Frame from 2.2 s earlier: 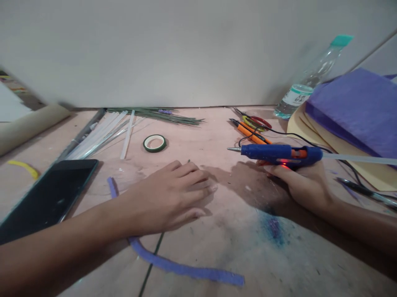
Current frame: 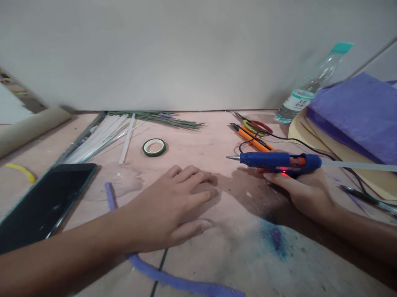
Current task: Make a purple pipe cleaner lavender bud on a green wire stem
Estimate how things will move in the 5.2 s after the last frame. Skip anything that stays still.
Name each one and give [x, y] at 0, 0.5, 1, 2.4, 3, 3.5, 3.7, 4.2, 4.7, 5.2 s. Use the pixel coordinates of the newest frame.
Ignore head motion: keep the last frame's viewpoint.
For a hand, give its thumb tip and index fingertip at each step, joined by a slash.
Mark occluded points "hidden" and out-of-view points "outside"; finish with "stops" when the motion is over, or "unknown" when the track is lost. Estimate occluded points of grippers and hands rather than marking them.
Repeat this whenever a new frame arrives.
blue hot glue gun: [280, 163] [278, 162] [278, 162] [278, 163] [279, 163] [278, 163] [278, 163] [277, 163] [275, 163] [274, 169]
left hand: [212, 226]/[217, 199] [216, 243]/[223, 195] [209, 229]/[216, 193] [210, 232]/[220, 198] [209, 238]/[224, 204] [203, 221]/[223, 208] [203, 219]/[225, 208] [205, 214]/[222, 207] [206, 214]/[213, 207] [197, 200]/[205, 198]

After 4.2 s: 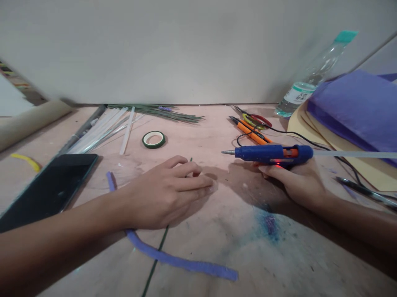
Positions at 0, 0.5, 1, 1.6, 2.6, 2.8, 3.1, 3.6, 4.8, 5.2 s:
blue hot glue gun: [273, 154] [271, 154] [270, 160] [240, 162] [270, 161] [269, 161] [268, 165] [248, 173] [269, 146] [265, 163]
long purple strip: [156, 255] [156, 255] [156, 255] [156, 255] [156, 255] [156, 255] [156, 255] [156, 255] [297, 236] [178, 225]
green wire stem: [164, 236] [164, 236] [164, 236] [188, 162] [143, 211] [145, 213] [148, 224] [151, 222] [174, 176] [174, 176]
left hand: [201, 200]/[218, 195] [202, 201]/[209, 195] [194, 189]/[202, 187] [178, 168]/[178, 174] [179, 150]/[179, 154] [181, 155]/[174, 167] [186, 168]/[172, 183] [177, 173]/[166, 183] unknown
right hand: [258, 164]/[257, 162] [257, 165]/[255, 165] [257, 167]/[252, 165] [249, 174]/[237, 161] [262, 173]/[254, 172] [263, 172]/[254, 174] [257, 178]/[252, 178] [256, 182]/[259, 181] [258, 154]/[259, 150] [249, 169]/[252, 176]

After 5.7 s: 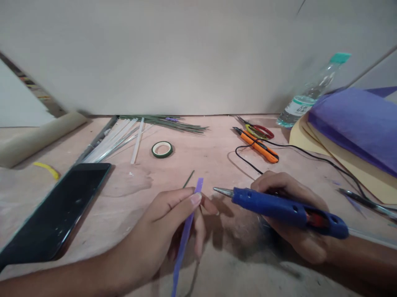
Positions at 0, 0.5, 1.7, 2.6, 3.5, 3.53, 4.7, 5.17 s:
blue hot glue gun: [287, 211] [280, 212] [276, 217] [277, 215] [278, 212] [278, 212] [275, 209] [275, 209]
long purple strip: [185, 238] [188, 243] [185, 265] [184, 267] stops
left hand: [205, 193]/[206, 231] [206, 201]/[212, 228] [213, 210]/[209, 247] [213, 212]/[202, 255] [214, 213]/[207, 246] [214, 212]/[208, 246] [211, 215]/[210, 244] [211, 217]/[209, 246]
right hand: [260, 212]/[256, 199] [256, 215]/[255, 209] [252, 226]/[262, 220] [254, 221]/[263, 218] [251, 215]/[264, 217] [251, 214]/[264, 216] [254, 212]/[262, 214] [249, 213]/[263, 217]

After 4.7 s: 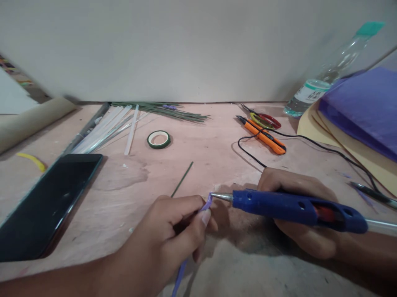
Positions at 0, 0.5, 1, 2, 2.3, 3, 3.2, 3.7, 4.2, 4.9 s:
blue hot glue gun: [297, 210] [298, 210] [257, 149] [227, 138] stops
long purple strip: [182, 269] [182, 268] [185, 271] hidden hidden outside outside outside outside [192, 266]
green wire stem: [182, 180] [182, 180] [182, 180] [182, 180] [182, 180] [182, 180] [182, 180] [182, 180] [182, 180] [116, 282]
right hand: [262, 209]/[269, 210] [257, 210]/[271, 213] [255, 160]/[251, 149] [72, 187]/[68, 190] [83, 182]/[40, 177] [73, 191]/[29, 159] [69, 191]/[18, 151] [98, 176]/[66, 159] [193, 202]/[187, 239] [204, 162]/[195, 172]

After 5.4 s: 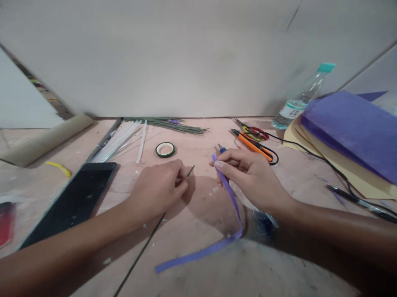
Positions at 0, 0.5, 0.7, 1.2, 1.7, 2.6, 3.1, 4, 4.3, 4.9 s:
long purple strip: [239, 224] [239, 229] [240, 230] [236, 222] [239, 226] [238, 227] [240, 225] [240, 227] [239, 231] [242, 235]
green wire stem: [156, 229] [159, 221] [167, 222] [195, 170] [199, 178] [199, 181] [200, 181] [203, 184] [205, 185] [210, 194]
left hand: [183, 180]/[180, 183] [193, 175]/[188, 182] [196, 175]/[196, 174] [197, 173]/[194, 196] [204, 181]/[200, 210] [200, 187]/[197, 208] [199, 184]/[196, 206] [209, 189]/[196, 206] [209, 192]/[197, 210] [224, 208]/[204, 219]
right hand: [211, 163]/[215, 173] [215, 167]/[226, 176] [212, 171]/[227, 177] [211, 169]/[221, 171] [209, 181]/[214, 171] [202, 181]/[203, 184] [205, 182]/[204, 180] [213, 180]/[208, 182] [212, 188]/[209, 185] [223, 200]/[218, 193]

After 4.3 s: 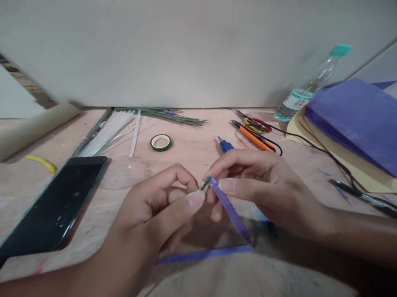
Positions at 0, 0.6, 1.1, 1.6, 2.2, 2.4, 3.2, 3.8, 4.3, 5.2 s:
long purple strip: [248, 241] [250, 244] [249, 238] [247, 236] [229, 237] [246, 235] [206, 251] [208, 255] [197, 277] [195, 265]
green wire stem: [205, 184] [212, 195] [214, 198] [212, 195] [175, 179] stops
left hand: [210, 191]/[195, 211] [227, 209]/[203, 222] [220, 201]/[203, 224] [209, 201]/[197, 228] [222, 210]/[224, 218] [223, 204]/[227, 219] [214, 214]/[190, 244] [211, 209]/[197, 242] [217, 218]/[205, 251] unknown
right hand: [214, 187]/[210, 184] [226, 200]/[221, 193] [212, 202]/[219, 196] [211, 199]/[217, 201] [205, 195]/[206, 209] [205, 195]/[203, 202] [213, 210]/[216, 216] [217, 205]/[219, 214] [226, 216]/[237, 228] [234, 175]/[236, 183]

